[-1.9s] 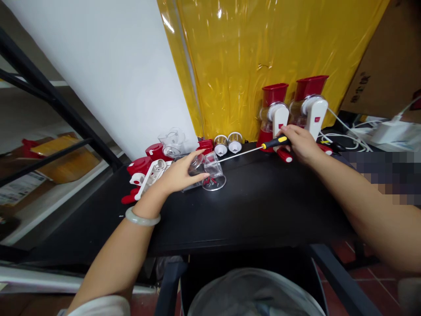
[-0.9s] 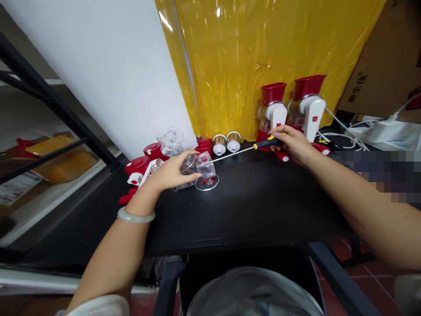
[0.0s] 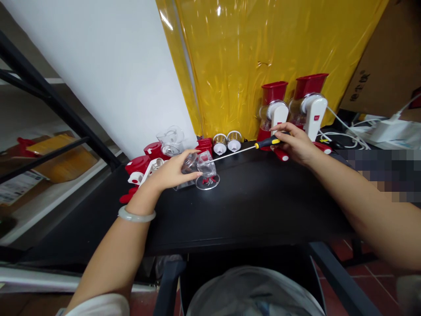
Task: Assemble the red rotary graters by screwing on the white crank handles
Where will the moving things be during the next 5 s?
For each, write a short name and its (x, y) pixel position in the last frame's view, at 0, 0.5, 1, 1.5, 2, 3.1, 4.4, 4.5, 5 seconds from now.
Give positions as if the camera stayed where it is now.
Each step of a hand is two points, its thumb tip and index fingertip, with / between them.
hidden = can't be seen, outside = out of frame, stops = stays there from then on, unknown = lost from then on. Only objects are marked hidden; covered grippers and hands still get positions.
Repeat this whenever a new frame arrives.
right hand: (272, 134)/(273, 131) (275, 126)/(271, 136) (271, 136)/(272, 132) (269, 132)/(270, 140) (272, 138)/(273, 128) (274, 133)/(273, 129) (278, 124)/(271, 129) (277, 124)/(271, 130) (279, 128)/(278, 118)

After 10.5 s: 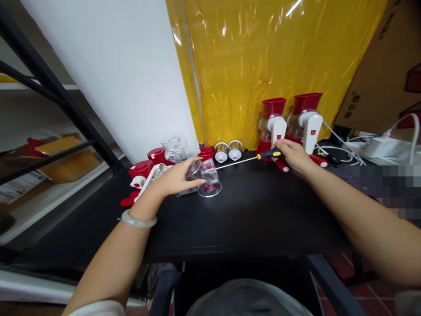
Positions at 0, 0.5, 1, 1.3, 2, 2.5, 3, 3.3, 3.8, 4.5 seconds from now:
right hand: (273, 140)/(273, 150) (275, 139)/(275, 149) (274, 138)/(275, 150) (274, 139)/(274, 150) (276, 139)/(275, 142) (276, 141)/(277, 142) (284, 133)/(275, 148) (283, 133)/(275, 148) (278, 139)/(276, 146) (282, 134)/(274, 150)

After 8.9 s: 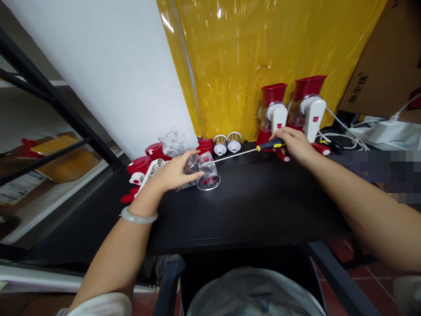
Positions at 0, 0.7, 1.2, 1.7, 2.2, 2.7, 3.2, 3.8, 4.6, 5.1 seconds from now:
black and yellow screwdriver: (257, 148) (256, 149) (256, 147) (256, 148) (256, 145) (257, 147) (258, 147) (257, 147) (263, 141) (267, 136)
clear plastic grater housing: (201, 169) (200, 170) (201, 169) (201, 169) (200, 170) (201, 169) (201, 169) (201, 170) (197, 172) (175, 152)
left hand: (203, 173)/(200, 154) (203, 173)/(200, 153) (203, 173)/(201, 153) (204, 173)/(201, 153) (203, 174)/(200, 153) (203, 173)/(201, 153) (203, 174)/(200, 154) (203, 174)/(200, 153) (190, 186)/(187, 165) (182, 141)/(164, 115)
right hand: (273, 132)/(272, 140) (272, 132)/(271, 141) (272, 134)/(275, 133) (274, 128)/(274, 139) (278, 127)/(275, 131) (276, 133)/(275, 130) (274, 128)/(272, 137) (276, 126)/(273, 137) (283, 124)/(286, 128) (291, 123)/(290, 125)

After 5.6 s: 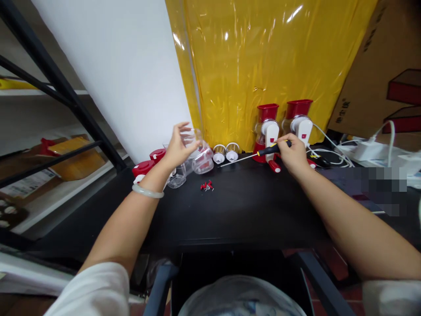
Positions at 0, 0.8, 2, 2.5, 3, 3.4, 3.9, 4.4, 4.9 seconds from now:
black and yellow screwdriver: (257, 154) (246, 161) (238, 134) (239, 134) (228, 139) (231, 148) (219, 171) stops
clear plastic grater housing: (197, 153) (204, 158) (199, 151) (206, 142) (202, 136) (175, 138) (163, 139) (164, 139) (165, 136)
left hand: (202, 146)/(193, 126) (205, 143)/(195, 131) (184, 128)/(187, 133) (178, 127)/(188, 131) (212, 147)/(208, 141) (188, 145)/(179, 143) (168, 139)/(176, 140) (169, 141)/(179, 141) (173, 139)/(182, 141)
right hand: (277, 142)/(277, 143) (261, 149)/(263, 152) (226, 147)/(230, 144) (225, 141)/(227, 139) (214, 147)/(216, 140) (224, 156)/(229, 163) (218, 175)/(220, 180) stops

